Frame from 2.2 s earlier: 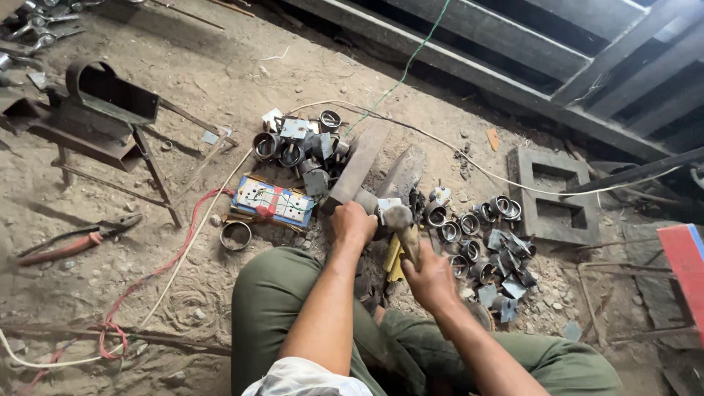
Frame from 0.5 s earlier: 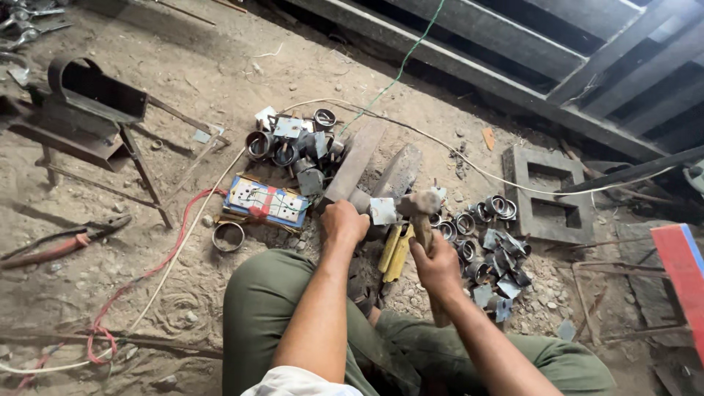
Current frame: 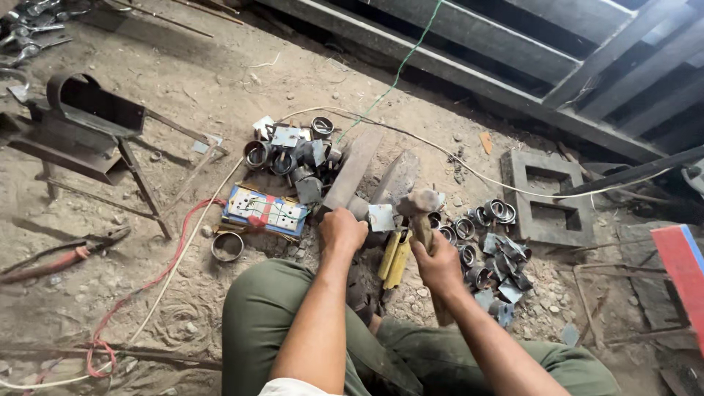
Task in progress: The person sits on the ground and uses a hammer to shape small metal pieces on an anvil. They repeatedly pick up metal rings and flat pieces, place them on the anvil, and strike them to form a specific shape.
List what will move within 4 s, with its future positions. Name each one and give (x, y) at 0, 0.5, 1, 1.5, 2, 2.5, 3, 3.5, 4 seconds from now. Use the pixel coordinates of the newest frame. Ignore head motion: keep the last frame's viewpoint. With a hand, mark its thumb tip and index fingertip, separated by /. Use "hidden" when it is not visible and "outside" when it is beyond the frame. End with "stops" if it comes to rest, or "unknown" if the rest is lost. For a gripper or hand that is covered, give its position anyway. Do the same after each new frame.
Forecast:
wooden-handled hammer: (430, 253) (452, 274) (429, 241) (454, 291) (439, 310) (478, 306) stops
metal ring with square plate and pin: (381, 218) (380, 218) (376, 217) (379, 216) (405, 216) (429, 241) (421, 246) stops
left hand: (367, 224)/(347, 222) (367, 223)/(350, 223) (363, 223)/(350, 224) (366, 222)/(356, 222) (387, 219)/(385, 218) (412, 236)/(409, 233) (407, 237)/(403, 236) (405, 229)/(397, 244) (404, 227)/(394, 248)
right hand: (412, 241)/(420, 242) (431, 257)/(436, 268) (409, 227)/(411, 237) (433, 281)/(435, 284) (418, 307)/(430, 287) (453, 256)/(455, 239) (447, 258)/(445, 252) (446, 254)/(439, 254) (444, 254)/(435, 256)

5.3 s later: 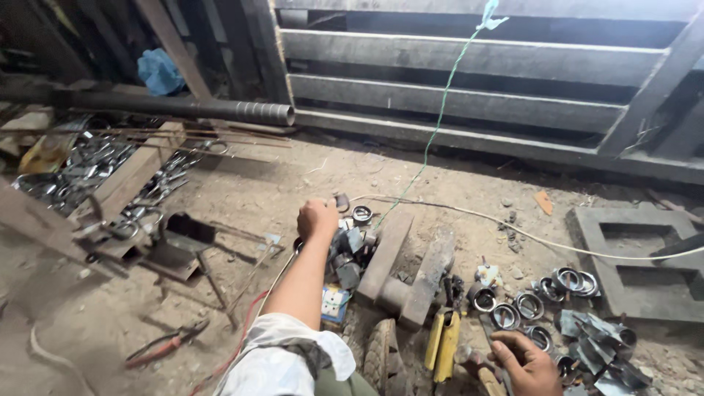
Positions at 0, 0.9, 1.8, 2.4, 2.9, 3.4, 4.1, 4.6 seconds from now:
metal ring with square plate and pin: (341, 202) (358, 203) stops
metal ring with square plate and pin: (538, 337) (538, 337) (544, 350) (512, 306) (469, 319) (461, 325) (470, 334) (473, 336)
left hand: (334, 204)/(328, 210) (430, 328)/(419, 341) (440, 319)/(427, 330) (451, 329)/(444, 320) (458, 336)/(450, 319) (439, 315)/(437, 314) (439, 325)/(443, 327) (443, 327)/(445, 328)
right hand: (497, 347)/(493, 339) (569, 340)/(565, 332) (536, 358)/(543, 352) (514, 328)/(519, 325) (474, 345)/(478, 342) (511, 350)/(521, 327) (502, 349)/(499, 343) (502, 346)/(499, 338)

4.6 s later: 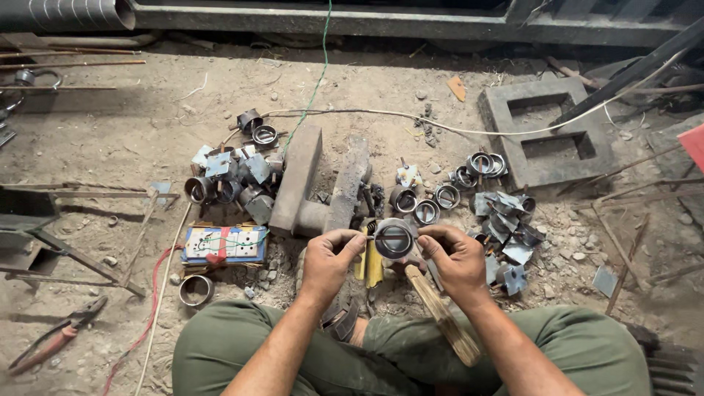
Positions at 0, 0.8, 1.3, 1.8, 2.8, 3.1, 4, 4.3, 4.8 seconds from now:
wooden-handled hammer: (437, 309) (437, 309) (437, 309) (437, 309) (437, 309) (437, 309) (435, 301) (440, 299) (392, 255)
metal ring with square plate and pin: (394, 239) (395, 237) (394, 238) (395, 238) (396, 239) (395, 241) (331, 213) (335, 212) (341, 210)
left hand: (363, 238)/(366, 238) (365, 240)/(368, 237) (365, 242)/(368, 237) (365, 242)/(368, 237) (366, 242)/(369, 239) (368, 250)/(371, 246) (323, 230)/(319, 229) (326, 229)/(319, 233) (333, 226)/(328, 235)
right hand: (422, 240)/(418, 233) (425, 241)/(424, 230) (426, 241)/(424, 229) (424, 241)/(424, 229) (424, 240)/(421, 231) (426, 240)/(421, 234) (407, 278)/(420, 260) (414, 285)/(422, 270) (371, 224)/(374, 239)

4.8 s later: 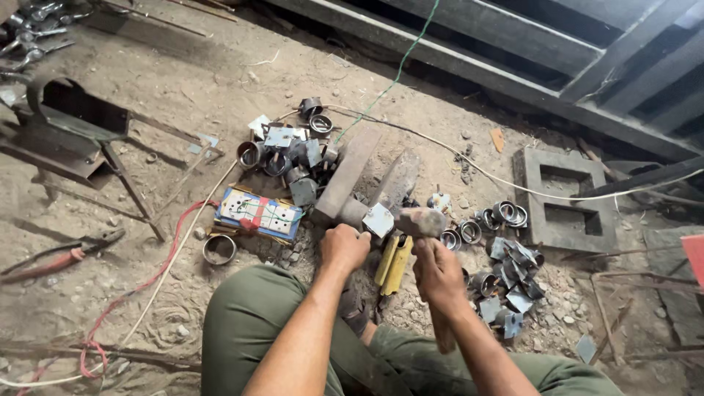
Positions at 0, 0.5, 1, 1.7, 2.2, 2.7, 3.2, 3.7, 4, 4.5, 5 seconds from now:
wooden-handled hammer: (432, 275) (421, 267) (420, 256) (419, 248) (412, 246) (415, 245) (414, 247) (422, 252) (420, 252) (423, 252) (422, 257)
metal ring with square plate and pin: (378, 221) (379, 220) (381, 220) (385, 221) (384, 222) (385, 220) (386, 222) (391, 226) stops
left hand: (369, 233)/(358, 240) (373, 234)/(359, 239) (374, 235)/(361, 240) (375, 234)/(363, 241) (377, 234)/(365, 241) (378, 234)/(367, 240) (380, 234)/(370, 241) stops
right hand: (419, 241)/(414, 256) (406, 230)/(409, 249) (408, 219)/(409, 239) (400, 212)/(403, 230) (391, 210)/(400, 228) (395, 209)/(402, 225) (392, 210)/(402, 223) (402, 217)/(410, 231) (399, 217)/(408, 234) (398, 218)/(409, 232) (397, 219)/(409, 223)

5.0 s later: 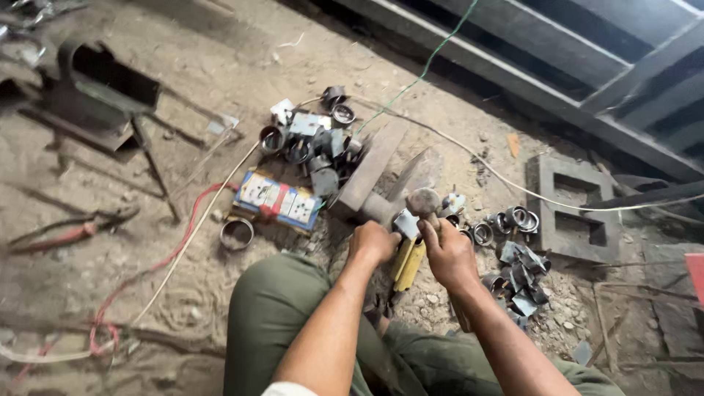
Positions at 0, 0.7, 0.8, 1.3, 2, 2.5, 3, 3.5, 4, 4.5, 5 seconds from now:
wooden-handled hammer: (443, 260) (436, 265) (438, 263) (440, 265) (438, 272) (434, 267) (432, 268) (434, 271) (443, 278) (445, 287) (444, 289)
right hand: (419, 219)/(428, 224) (413, 229)/(421, 233) (415, 227)/(423, 233) (415, 231)/(423, 245) (418, 239)/(421, 254) (416, 234)/(417, 250) (415, 232)/(416, 251) (418, 237)/(418, 256) (423, 239)/(427, 251) (425, 248)/(430, 261) (426, 248)/(429, 264)

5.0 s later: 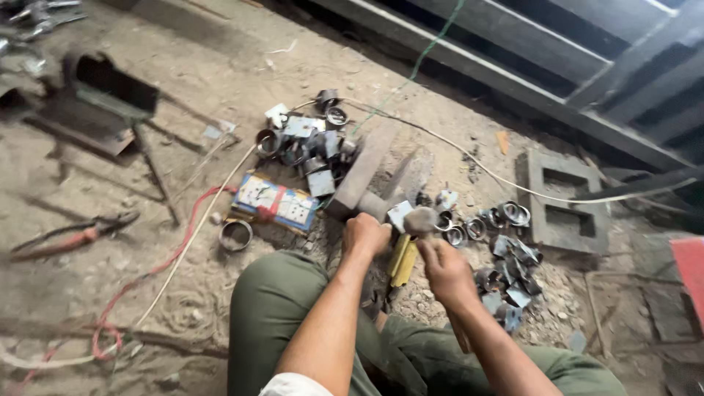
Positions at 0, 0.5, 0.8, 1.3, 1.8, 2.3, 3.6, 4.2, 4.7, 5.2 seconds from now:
wooden-handled hammer: (441, 279) (448, 274) (449, 277) (450, 278) (449, 274) (450, 326) (438, 329) stops
metal ring with square plate and pin: (399, 216) (402, 214) (403, 213) (400, 214) (398, 214) (397, 216) (459, 297) (454, 296) (449, 291) (439, 277)
left hand: (391, 226)/(376, 230) (392, 226)/(376, 229) (391, 224)/(378, 228) (387, 225)/(373, 228) (389, 226)/(372, 227) (385, 232)/(373, 227) (436, 305)/(430, 308) (434, 286)/(420, 303) (428, 280)/(416, 298) (418, 265)/(408, 285)
right hand: (422, 241)/(426, 256) (417, 234)/(427, 247) (422, 240)/(432, 254) (428, 242)/(433, 261) (427, 242)/(430, 257) (438, 305)/(436, 297) (488, 297)/(480, 289) (486, 294)/(471, 300) (480, 290)/(467, 296) (470, 276)/(457, 286)

